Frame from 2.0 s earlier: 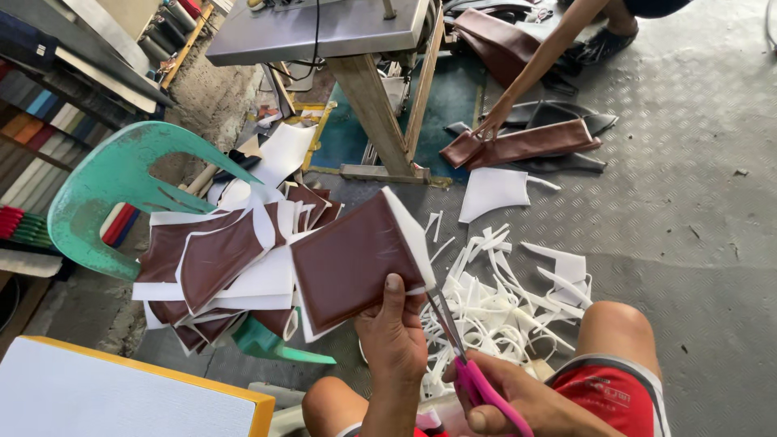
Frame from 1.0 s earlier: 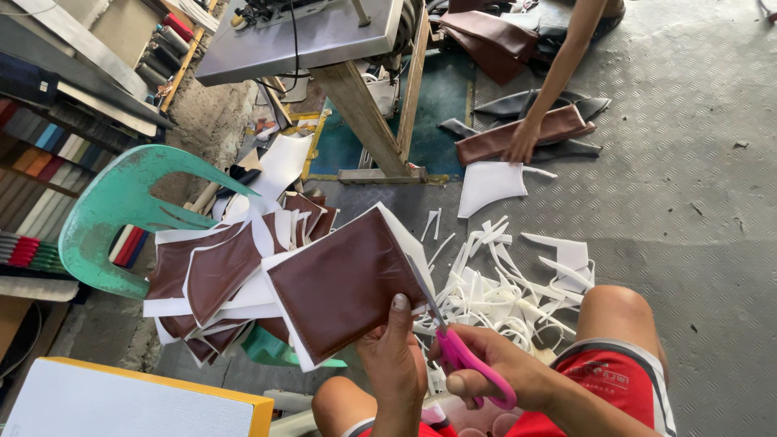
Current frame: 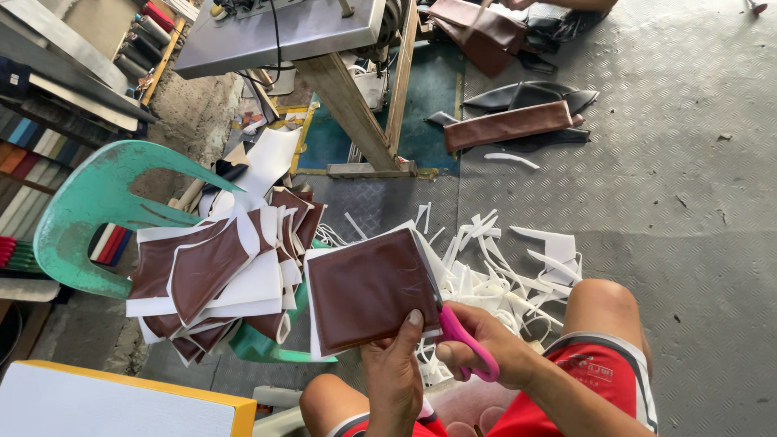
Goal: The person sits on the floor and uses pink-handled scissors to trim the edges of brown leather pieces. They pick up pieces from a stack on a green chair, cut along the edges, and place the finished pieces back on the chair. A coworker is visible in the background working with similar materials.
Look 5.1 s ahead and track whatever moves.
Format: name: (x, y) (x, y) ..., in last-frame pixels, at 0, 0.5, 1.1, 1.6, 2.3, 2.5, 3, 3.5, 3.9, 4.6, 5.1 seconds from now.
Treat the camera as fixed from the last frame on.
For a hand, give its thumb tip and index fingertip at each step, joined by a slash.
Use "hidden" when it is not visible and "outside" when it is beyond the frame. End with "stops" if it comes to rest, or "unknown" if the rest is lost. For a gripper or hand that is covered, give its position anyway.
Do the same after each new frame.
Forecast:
pink-handled scissors: (446, 314) (448, 309) (453, 345) (449, 340) (450, 334) (451, 334) (455, 332) (458, 328) (457, 326) (457, 312) (472, 284)
rectangular brown leather piece with white backing: (370, 290) (376, 298) (333, 275) (345, 280) (364, 285) (365, 286) (380, 300) (390, 305) (391, 309) (403, 320) (419, 338)
left hand: (413, 316)/(396, 296) (420, 327)/(407, 308) (337, 302)/(333, 281) (349, 310)/(349, 293) (365, 306)/(365, 287) (369, 308)/(367, 289) (384, 318)/(382, 297) (392, 321)/(394, 302) (395, 327)/(398, 309) (404, 336)/(408, 316) (393, 341)/(405, 307)
right hand: (440, 349)/(426, 333) (442, 346)/(429, 328) (477, 386)/(443, 369) (464, 390)/(444, 363) (460, 383)/(445, 360) (456, 380)/(450, 360) (458, 376)/(445, 354) (473, 370)/(435, 350) (459, 364)/(440, 348) (460, 352)/(427, 322) (449, 315)/(440, 286)

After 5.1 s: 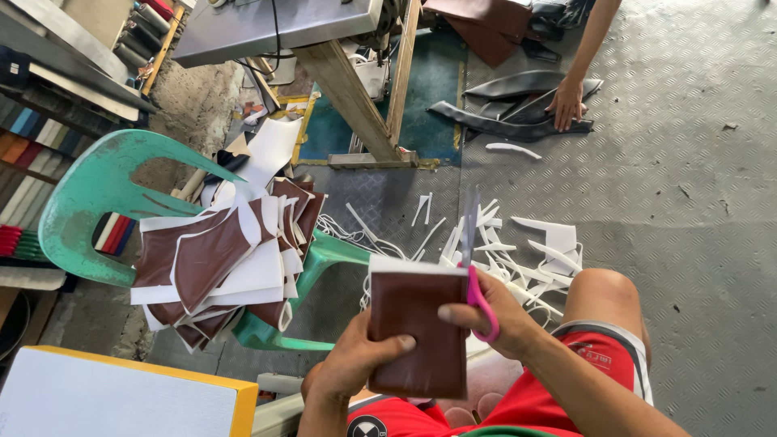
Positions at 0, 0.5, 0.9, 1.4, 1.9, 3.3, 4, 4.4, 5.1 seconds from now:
pink-handled scissors: (471, 277) (471, 303) (467, 324) (467, 325) (465, 318) (479, 284) (474, 330) (473, 332) (468, 327)
rectangular brown leather piece with white backing: (418, 330) (386, 277) (373, 280) (368, 281) (384, 288) (411, 296) (373, 269) (369, 270) (386, 277)
left hand: (392, 334)/(404, 300) (368, 294)/(363, 270) (357, 296)/(353, 273) (353, 297)/(351, 275) (369, 302)/(368, 279) (376, 313)/(390, 287) (379, 280)/(368, 257) (375, 284)/(364, 259) (389, 289)/(382, 264)
right hand: (448, 308)/(440, 278) (468, 338)/(455, 314) (478, 373)/(456, 346) (469, 371)/(465, 353) (464, 361)/(458, 343) (437, 306)/(444, 288) (489, 383)/(462, 354) (492, 380)/(464, 357) (474, 373)/(463, 353)

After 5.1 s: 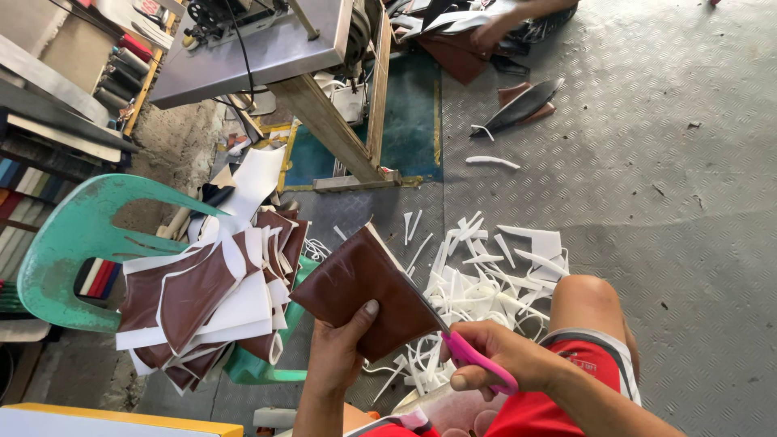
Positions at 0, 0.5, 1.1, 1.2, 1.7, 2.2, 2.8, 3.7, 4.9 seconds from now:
pink-handled scissors: (450, 337) (457, 330) (443, 314) (441, 310) (439, 309) (438, 312) (438, 307) (536, 311) hidden
rectangular brown leather piece with white backing: (368, 294) (385, 303) (393, 317) (392, 318) (393, 330) (394, 334) (390, 339) (404, 324) (404, 2)
left hand: (371, 305)/(364, 281) (391, 311)/(384, 285) (398, 325)/(388, 291) (398, 328)/(391, 294) (399, 336)/(397, 307) (397, 338)/(395, 312) (391, 341)/(382, 315) (409, 328)/(408, 317) (369, 183)/(355, 173)
right hand: (457, 383)/(448, 364) (451, 370)/(441, 350) (448, 352)/(427, 336) (447, 349)/(426, 332) (445, 349)/(415, 325) (433, 346)/(422, 335) (435, 334)/(430, 329) (520, 332)/(530, 312) unknown

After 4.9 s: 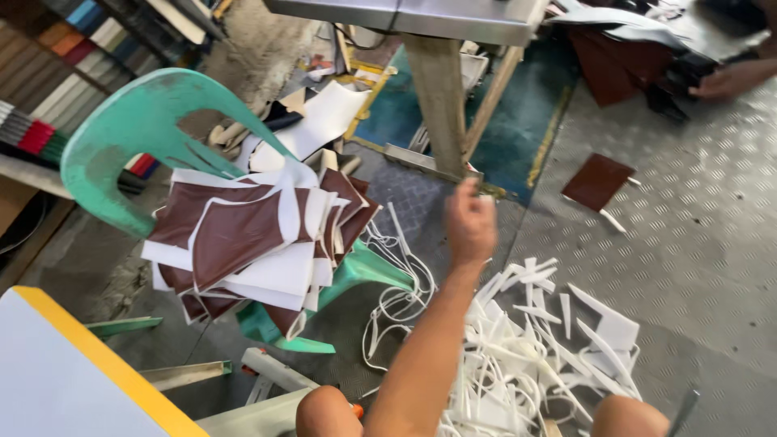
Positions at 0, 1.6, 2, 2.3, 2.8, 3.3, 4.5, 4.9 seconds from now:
curved flared brown leather piece with white backing: (240, 234) (261, 236) (265, 236) (290, 237) (430, 319) (492, 401) (519, 423) (500, 417)
left hand: (484, 202)/(473, 183) (280, 238)/(273, 233) (270, 231)/(273, 234) (290, 231)/(294, 222) (459, 316)/(446, 279) (508, 371)/(487, 328) (524, 395)/(506, 352) (522, 408)/(518, 391)

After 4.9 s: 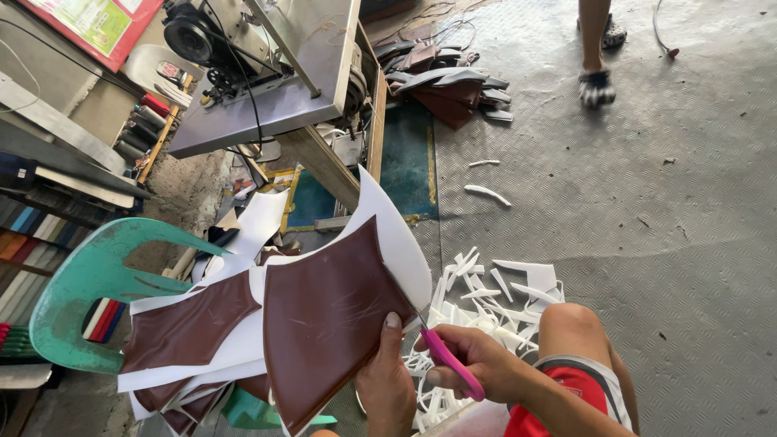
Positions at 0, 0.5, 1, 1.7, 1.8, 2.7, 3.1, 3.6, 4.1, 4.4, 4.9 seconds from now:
pink-handled scissors: (429, 336) (431, 334) (431, 323) (439, 312) (440, 312) (453, 351) (453, 351) (459, 356) (450, 356) stops
curved flared brown leather piece with white backing: (334, 311) (344, 325) (364, 328) (379, 333) (377, 332) (308, 302) (303, 298) (316, 301) (325, 297) (330, 298) (338, 297)
left hand: (392, 323)/(396, 319) (404, 335)/(410, 324) (415, 343)/(419, 334) (427, 354)/(421, 334) (429, 356)/(424, 334) (342, 361)/(330, 334) (330, 368)/(322, 337) (312, 347)/(312, 312) (326, 335)/(320, 307) (332, 336)/(328, 312) (340, 338)/(337, 314)
right hand: (429, 374)/(416, 351) (424, 367)/(407, 341) (424, 357)/(408, 334) (442, 352)/(416, 328) (441, 351)/(417, 325) (477, 386)/(442, 373) (479, 395)/(448, 374) (469, 404)/(455, 377) (466, 403)/(448, 378) (464, 399)/(449, 376) (457, 394)/(444, 371)

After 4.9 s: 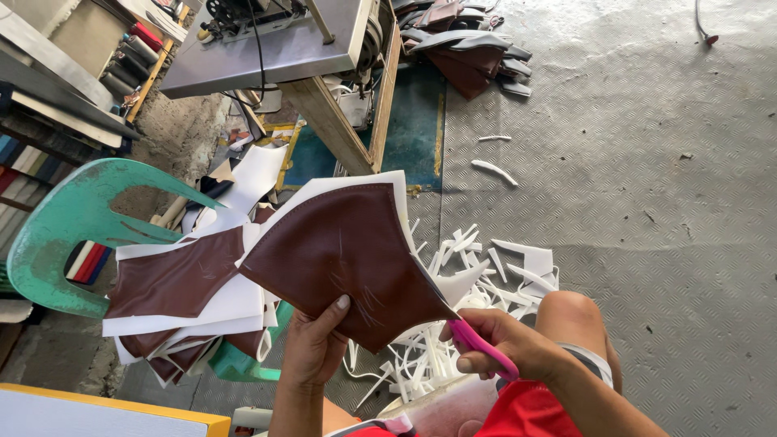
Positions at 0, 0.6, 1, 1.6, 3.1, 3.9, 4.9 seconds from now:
pink-handled scissors: (456, 324) (465, 331) (467, 334) (464, 313) (462, 314) (476, 318) (473, 324)
curved flared brown leather piece with white backing: (342, 259) (357, 271) (358, 276) (370, 294) (356, 304) (357, 312) (361, 309)
left hand: (342, 300)/(341, 276) (358, 309)/(355, 284) (361, 313)/(357, 288) (380, 328)/(362, 297) (344, 315)/(340, 292) (338, 320)/(345, 305) (320, 281)/(321, 262)
right hand: (458, 366)/(445, 342) (459, 361)/(444, 337) (449, 354)/(436, 331) (475, 355)/(436, 324) (486, 354)/(446, 333) (503, 375)/(467, 343) (502, 380)/(466, 350)

